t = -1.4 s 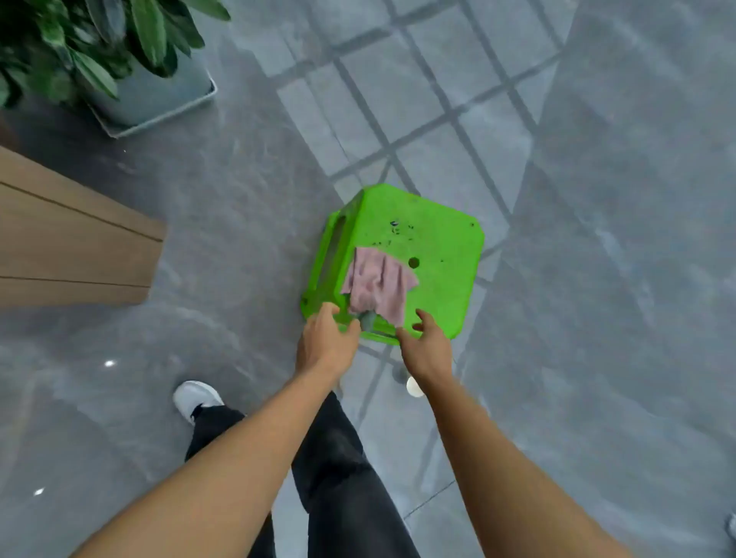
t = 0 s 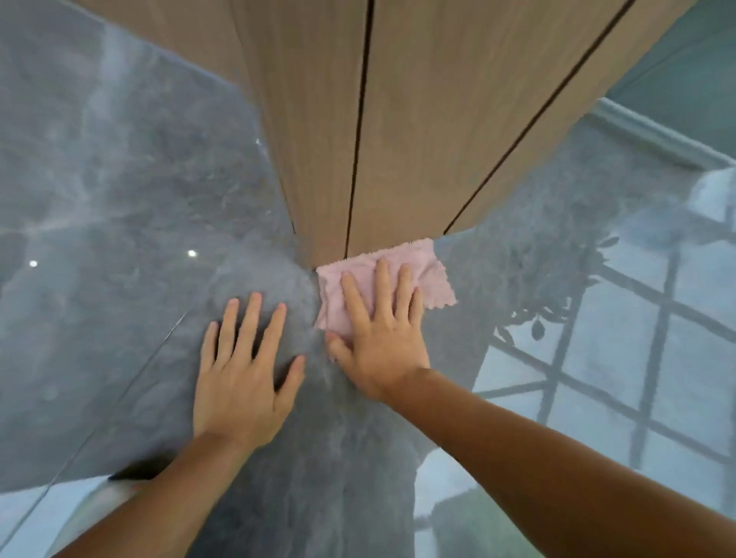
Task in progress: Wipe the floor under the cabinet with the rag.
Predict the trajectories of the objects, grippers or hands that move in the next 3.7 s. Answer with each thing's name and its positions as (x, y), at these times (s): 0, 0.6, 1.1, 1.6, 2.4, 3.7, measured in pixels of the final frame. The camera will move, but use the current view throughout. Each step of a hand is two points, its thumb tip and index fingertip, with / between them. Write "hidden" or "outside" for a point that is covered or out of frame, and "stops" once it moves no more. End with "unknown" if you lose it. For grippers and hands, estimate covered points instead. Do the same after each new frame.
pink rag: (384, 284) (425, 281) (520, 278) (242, 301) (229, 319) (226, 447)
left hand: (297, 359)/(277, 310) (296, 357)/(275, 307) (290, 353)/(268, 304) (205, 361)/(170, 316) (206, 364)/(173, 319) (209, 426)/(215, 429)
right hand: (334, 330)/(347, 276) (372, 310)/(392, 267) (467, 287)/(495, 251) (211, 369)/(229, 304) (216, 378)/(221, 323) (247, 433)/(236, 454)

